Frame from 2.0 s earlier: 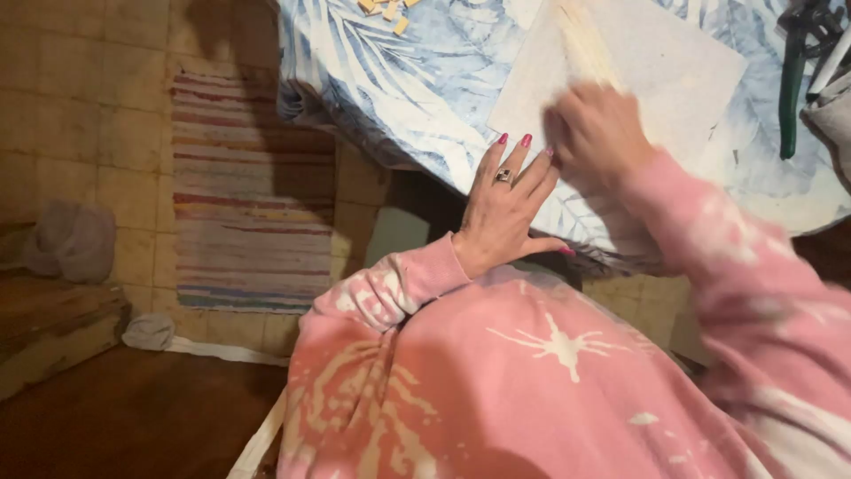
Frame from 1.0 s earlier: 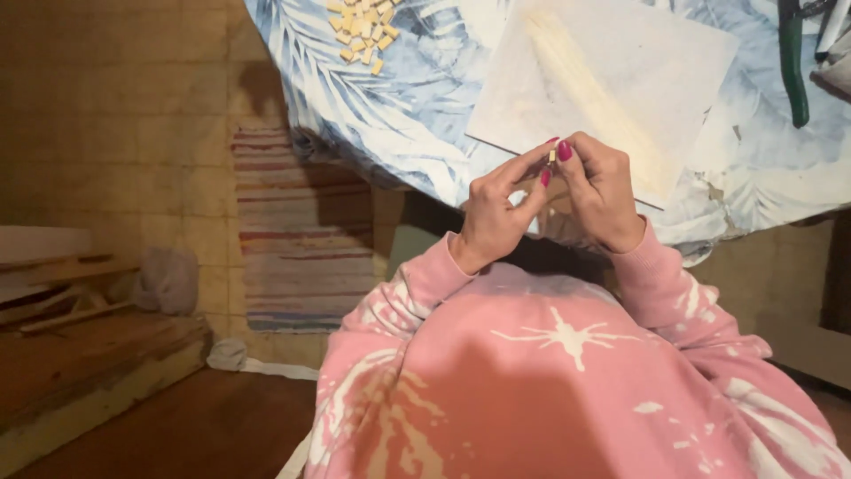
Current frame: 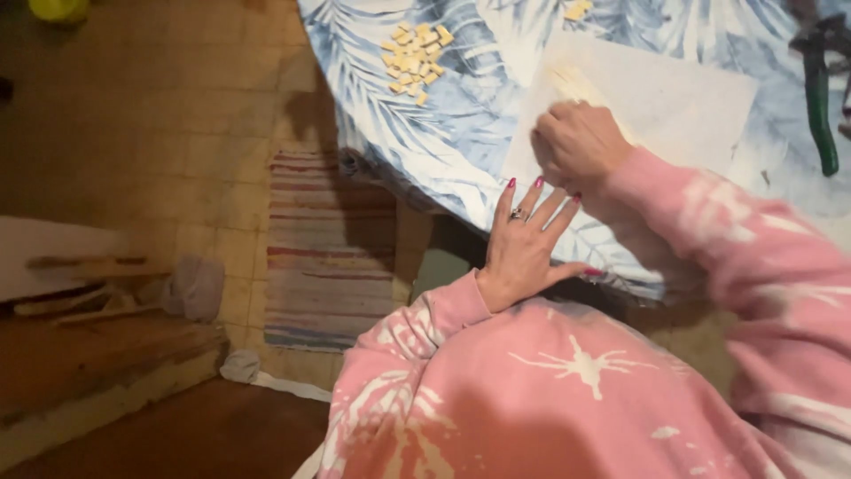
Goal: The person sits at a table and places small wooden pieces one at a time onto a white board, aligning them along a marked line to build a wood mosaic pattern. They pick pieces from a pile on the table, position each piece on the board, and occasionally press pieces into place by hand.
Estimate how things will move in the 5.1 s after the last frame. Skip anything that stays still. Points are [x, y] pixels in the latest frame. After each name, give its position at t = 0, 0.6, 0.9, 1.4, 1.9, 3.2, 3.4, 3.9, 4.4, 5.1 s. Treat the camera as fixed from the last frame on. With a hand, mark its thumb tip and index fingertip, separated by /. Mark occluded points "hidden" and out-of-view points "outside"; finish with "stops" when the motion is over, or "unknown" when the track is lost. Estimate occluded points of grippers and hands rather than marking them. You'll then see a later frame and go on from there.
left hand: [589, 268]/[575, 201] [587, 272]/[570, 202] [587, 276]/[570, 202] [555, 190]/[560, 144] [542, 180]/[549, 148] [592, 267]/[581, 198] [591, 267]/[582, 195] [592, 272]/[582, 198] stops
right hand: [551, 154]/[555, 143] [566, 178]/[566, 164] [578, 172]/[590, 173] [568, 157]/[558, 171] [558, 159]/[549, 172] [581, 155]/[594, 160] [531, 108]/[546, 109] [589, 160]/[600, 164] [638, 196]/[640, 192] [663, 207]/[664, 204]

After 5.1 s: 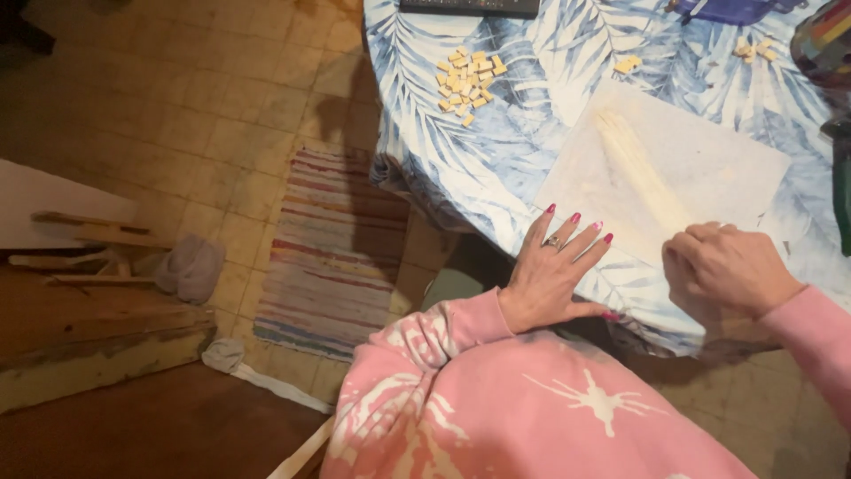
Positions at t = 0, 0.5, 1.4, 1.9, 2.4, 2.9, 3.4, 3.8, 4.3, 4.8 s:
small rectangular wooden piece: hidden [594, 197] [594, 202] [591, 202] [600, 214] [601, 211] hidden hidden hidden hidden
left hand: [607, 315]/[607, 238] [593, 216]/[600, 175] [582, 219]/[595, 183] [585, 216]/[596, 184] [592, 229]/[602, 192] [595, 230]/[603, 194] [601, 287]/[610, 230] [603, 305]/[613, 240] [603, 306]/[612, 235] [606, 312]/[613, 237]
right hand: [681, 260]/[683, 258] [602, 190]/[593, 195] [620, 213]/[605, 211] [608, 221]/[594, 210] [611, 201]/[602, 214] [616, 207]/[601, 229] [649, 237]/[660, 236] [584, 170]/[590, 170] [650, 243]/[658, 246] [673, 263]/[678, 257]

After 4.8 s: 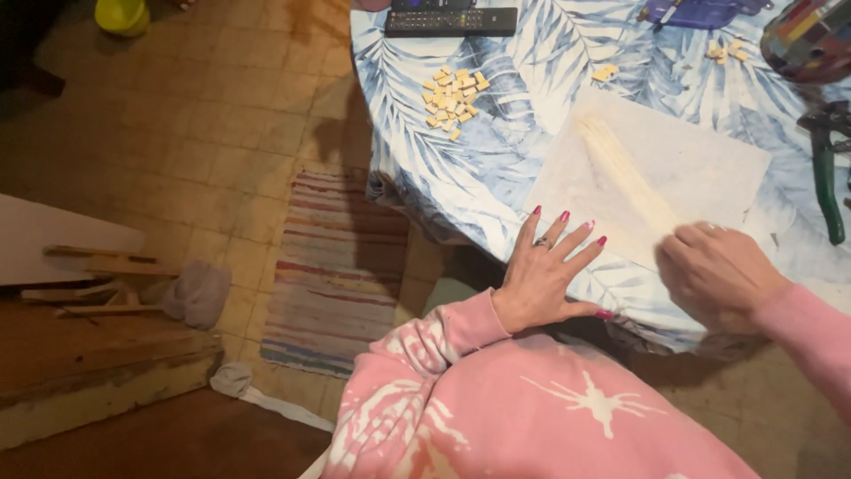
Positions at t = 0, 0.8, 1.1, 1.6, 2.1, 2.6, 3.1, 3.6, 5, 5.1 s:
left hand: [600, 315]/[601, 241] [594, 224]/[604, 195] [593, 221]/[599, 195] [591, 234]/[591, 199] [609, 298]/[607, 232] [609, 308]/[607, 232] [613, 316]/[609, 237] [609, 318]/[609, 238] stops
right hand: [662, 263]/[667, 257] [616, 205]/[617, 215] [631, 198]/[618, 216] [612, 209]/[611, 223] [645, 242]/[650, 241] [629, 220]/[636, 221] [577, 167]/[585, 167] [589, 187]/[598, 186] [568, 168]/[581, 171] [605, 200]/[615, 202]

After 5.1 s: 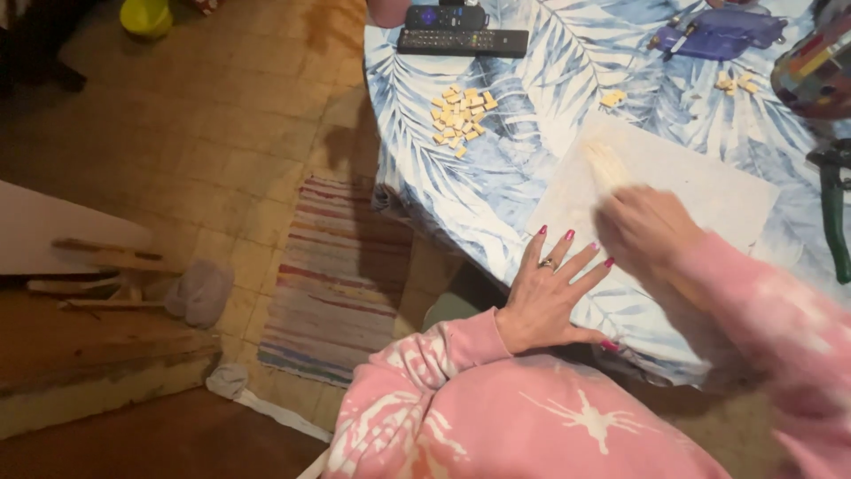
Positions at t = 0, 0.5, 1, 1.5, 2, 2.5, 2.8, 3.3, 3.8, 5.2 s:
left hand: [606, 342]/[607, 263] [605, 281]/[604, 230] [591, 245]/[602, 214] [590, 243]/[601, 216] [590, 252]/[600, 222] [596, 258]/[604, 225] [606, 263]/[606, 222] [610, 334]/[617, 268] [612, 342]/[613, 265] [561, 188]/[567, 152]
right hand: [607, 222]/[616, 224] [625, 240]/[622, 247] [611, 224]/[602, 230] [615, 226]/[603, 239] [614, 225]/[607, 241] [615, 235]/[608, 252] [613, 242]/[612, 248] [625, 236]/[634, 241] [654, 279]/[666, 285] [640, 125]/[658, 132]

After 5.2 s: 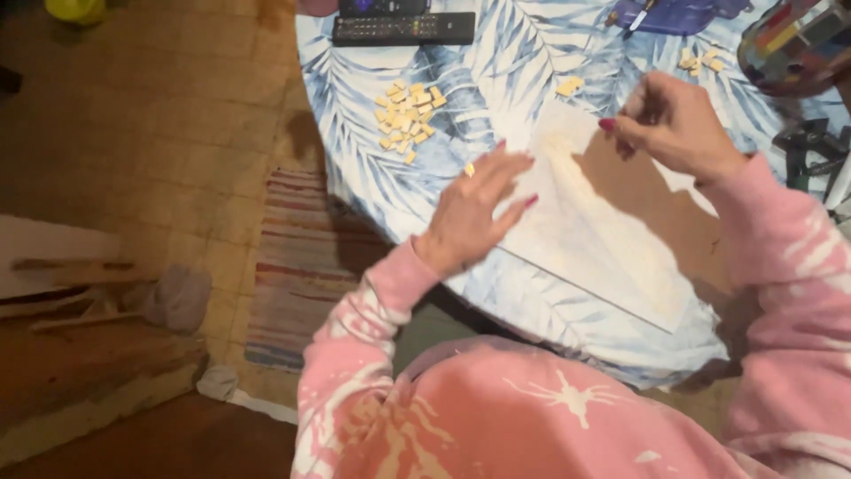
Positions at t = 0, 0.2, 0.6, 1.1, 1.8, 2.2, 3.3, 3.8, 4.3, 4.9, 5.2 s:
small rectangular wooden piece: hidden hidden [568, 91] [565, 101] [565, 107] [564, 107] [579, 75] stops
small rectangular wooden piece: [436, 94] [436, 94] [436, 94] [436, 94] [436, 94] [436, 94] [436, 94] [436, 94] [421, 97] [547, 229] [569, 260]
left hand: [524, 203]/[530, 163] [520, 140]/[518, 105] [542, 126]/[523, 97] [538, 123]/[531, 96] [537, 130]/[528, 104] [540, 127]/[531, 102] [392, 231]/[384, 209] [416, 242]/[412, 224] [431, 236]/[426, 220] [541, 260]/[530, 209] [553, 261]/[559, 228]
right hand: [611, 122]/[630, 130] [583, 101]/[579, 88] [576, 92]/[566, 87] [567, 109]/[561, 96] [573, 117]/[571, 94] [571, 118]/[569, 97] [471, 131]/[462, 121] [449, 105]/[452, 92] [441, 103]/[446, 90] [560, 220]/[550, 210] [576, 248]/[570, 236]

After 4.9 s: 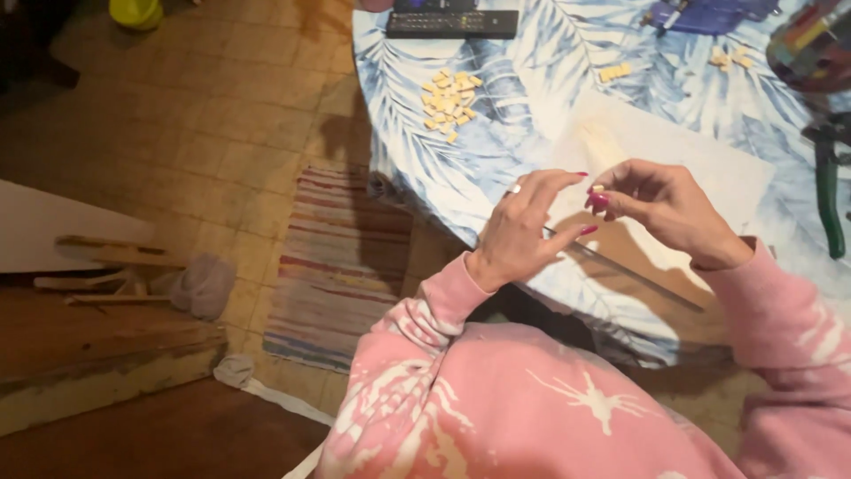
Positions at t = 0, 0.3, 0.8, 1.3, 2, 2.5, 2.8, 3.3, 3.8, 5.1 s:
small rectangular wooden piece: [597, 190] [622, 211] [609, 215] [596, 191] hidden hidden hidden hidden hidden hidden
left hand: [586, 227]/[579, 175] [599, 229]/[607, 194] [602, 224]/[608, 191] [586, 201]/[594, 169] [606, 294]/[616, 231] [605, 304]/[614, 233] [607, 308]/[615, 236] [606, 309]/[616, 239] [607, 312]/[621, 241] [620, 280]/[624, 209]
right hand: [604, 197]/[593, 188] [619, 224]/[613, 213] [617, 202]/[604, 206] [623, 180]/[594, 190] [662, 250]/[676, 252] [576, 142]/[589, 142] [661, 256]/[672, 260] [604, 184]/[617, 186] [586, 148]/[598, 152] [677, 222]/[678, 217]

